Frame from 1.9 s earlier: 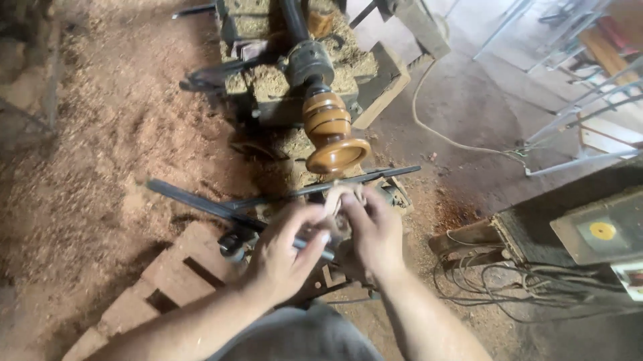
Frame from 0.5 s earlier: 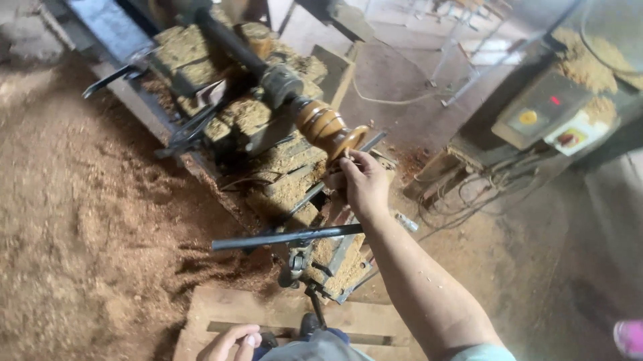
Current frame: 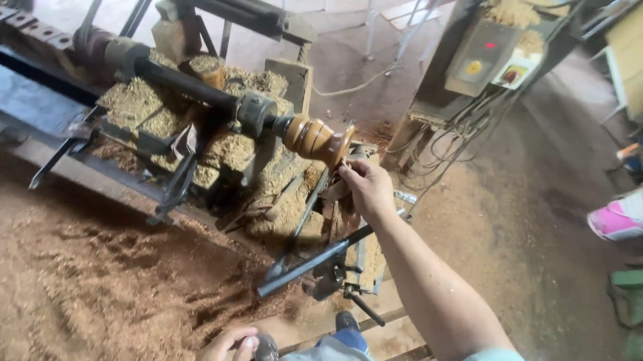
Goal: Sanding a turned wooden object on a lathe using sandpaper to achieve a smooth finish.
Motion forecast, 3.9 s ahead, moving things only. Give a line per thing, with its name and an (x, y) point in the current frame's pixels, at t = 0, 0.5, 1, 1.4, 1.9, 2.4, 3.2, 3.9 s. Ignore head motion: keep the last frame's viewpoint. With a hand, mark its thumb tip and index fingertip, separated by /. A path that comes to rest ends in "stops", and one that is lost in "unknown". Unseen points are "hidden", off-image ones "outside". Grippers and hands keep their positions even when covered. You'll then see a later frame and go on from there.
crumpled beige sanding cloth: (344, 189) (344, 155) (350, 156) (349, 158) (344, 177) (365, 171) (345, 158) (344, 175)
left hand: (251, 340)/(256, 329) (264, 310)/(273, 305) (269, 304)/(275, 298) (261, 304)/(267, 301) (279, 301)/(285, 302) (304, 307)/(309, 307) (264, 286)/(270, 286) (264, 250)/(272, 249)
right hand: (342, 170)/(338, 168) (341, 160)/(343, 146) (337, 123)/(338, 124) (346, 115)/(345, 117) (359, 139)/(353, 143) (365, 144)/(357, 142) (356, 131)/(355, 124) (353, 148)/(353, 152)

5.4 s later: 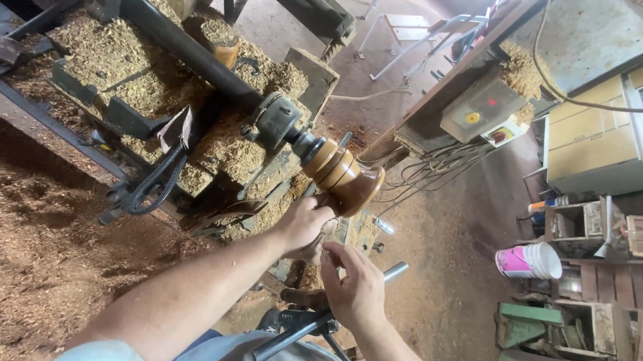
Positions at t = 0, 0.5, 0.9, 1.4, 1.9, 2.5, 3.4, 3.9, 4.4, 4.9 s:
crumpled beige sanding cloth: (316, 236) (312, 222) (324, 231) (321, 233) (315, 235) (308, 222) (303, 213) (312, 214) (326, 221) (369, 257)
left hand: (335, 211)/(325, 225) (317, 201)/(320, 206) (340, 216)/(329, 227) (333, 228)/(327, 233) (322, 202)/(312, 215) (320, 204)/(318, 212) (311, 188)/(303, 179) (321, 209)/(316, 215) (334, 204)/(331, 207) (345, 204)/(376, 193)
right hand: (325, 258)/(324, 249) (328, 260)/(327, 251) (329, 260)/(327, 251) (330, 260)/(329, 250) (329, 258)/(329, 249) (332, 258)/(333, 249) (329, 261)/(328, 248) (329, 258)/(328, 247) (335, 258)/(343, 236) (376, 274)/(375, 248)

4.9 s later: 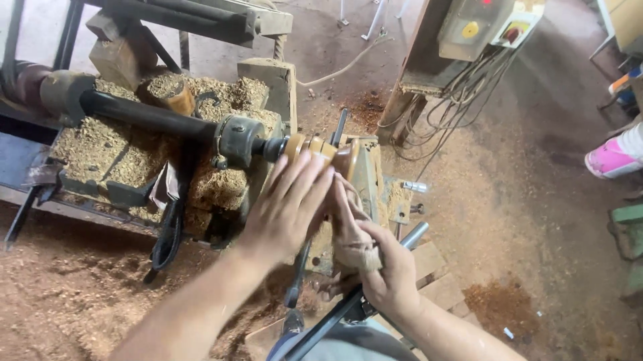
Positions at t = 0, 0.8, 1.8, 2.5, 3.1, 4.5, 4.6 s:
crumpled beige sanding cloth: (352, 236) (355, 243) (352, 247) (351, 250) (348, 252) (373, 251) (375, 250)
left hand: (311, 193)/(331, 172) (307, 160)/(336, 147) (301, 168)/(324, 139) (311, 174)/(340, 154) (339, 168)/(351, 154) (378, 194)/(362, 190) (376, 196)/(365, 186)
right hand: (363, 251)/(358, 224) (362, 264)/(355, 236) (363, 277)/(351, 239) (362, 282)/(350, 242) (358, 280)/(348, 243) (384, 281)/(364, 244) (379, 278)/(365, 244)

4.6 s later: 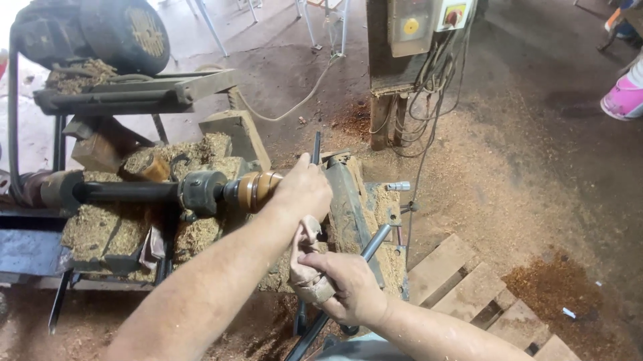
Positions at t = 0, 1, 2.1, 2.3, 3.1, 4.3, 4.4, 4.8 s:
crumpled beige sanding cloth: (308, 265) (300, 268) (292, 274) (290, 272) (285, 275) (287, 245) (287, 243) (279, 271)
left hand: (322, 211)/(310, 205) (287, 119)/(309, 124) (274, 172)/(279, 189) (275, 187)/(282, 200) (266, 214)/(267, 196) (255, 222)/(251, 208) (258, 224)/(252, 216) (262, 294)/(278, 241)
right hand: (314, 290)/(300, 261) (314, 292)/(298, 264) (304, 293)/(291, 267) (304, 300)/(292, 266) (294, 301)/(290, 269) unknown

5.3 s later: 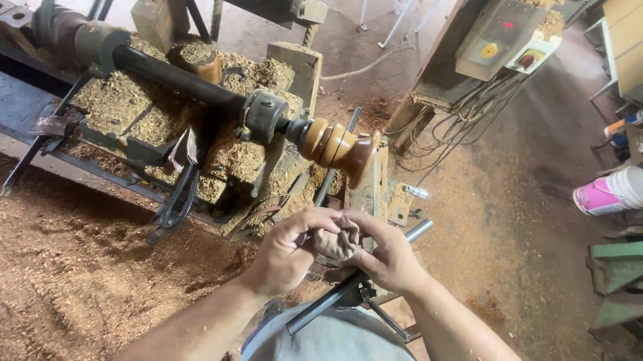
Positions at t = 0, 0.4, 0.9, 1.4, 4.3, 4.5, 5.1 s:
crumpled beige sanding cloth: (338, 241) (347, 224) (331, 204) (335, 199) (334, 202) (336, 212) (315, 205)
left hand: (318, 243)/(333, 235) (343, 244)/(352, 220) (331, 196)/(333, 208) (347, 198)/(341, 209) (331, 178)/(333, 191) (339, 203)/(337, 205) (313, 177)/(319, 184)
right hand: (347, 253)/(340, 225) (355, 232)/(361, 221) (330, 240)/(328, 216) (330, 240)/(327, 219) unknown

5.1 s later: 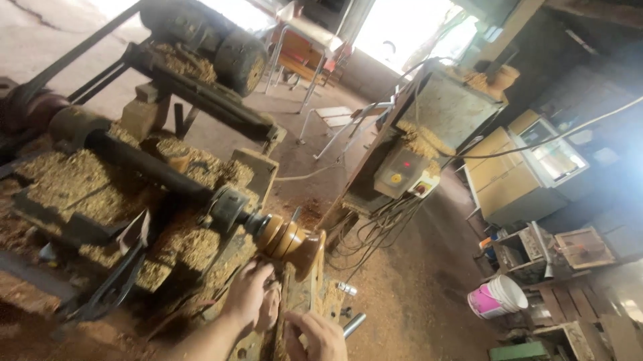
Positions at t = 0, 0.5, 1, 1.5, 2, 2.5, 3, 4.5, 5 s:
crumpled beige sanding cloth: (268, 299) (283, 292) (301, 309) (314, 328) (318, 326) (324, 325) (314, 328) hidden hidden
left hand: (270, 271)/(273, 278) (292, 288)/(292, 294) (298, 309)/(313, 321) (287, 266)/(321, 238) (310, 265)/(314, 247) (308, 264)/(316, 249) (304, 254)/(323, 240) (292, 274)/(317, 237) (280, 264)/(320, 238)
right hand: (287, 326)/(279, 321) (286, 326)/(280, 317) (292, 332)/(305, 289) (324, 331)/(319, 325) (328, 340)/(323, 326) (334, 340)/(327, 326) (321, 335)/(316, 325) unknown

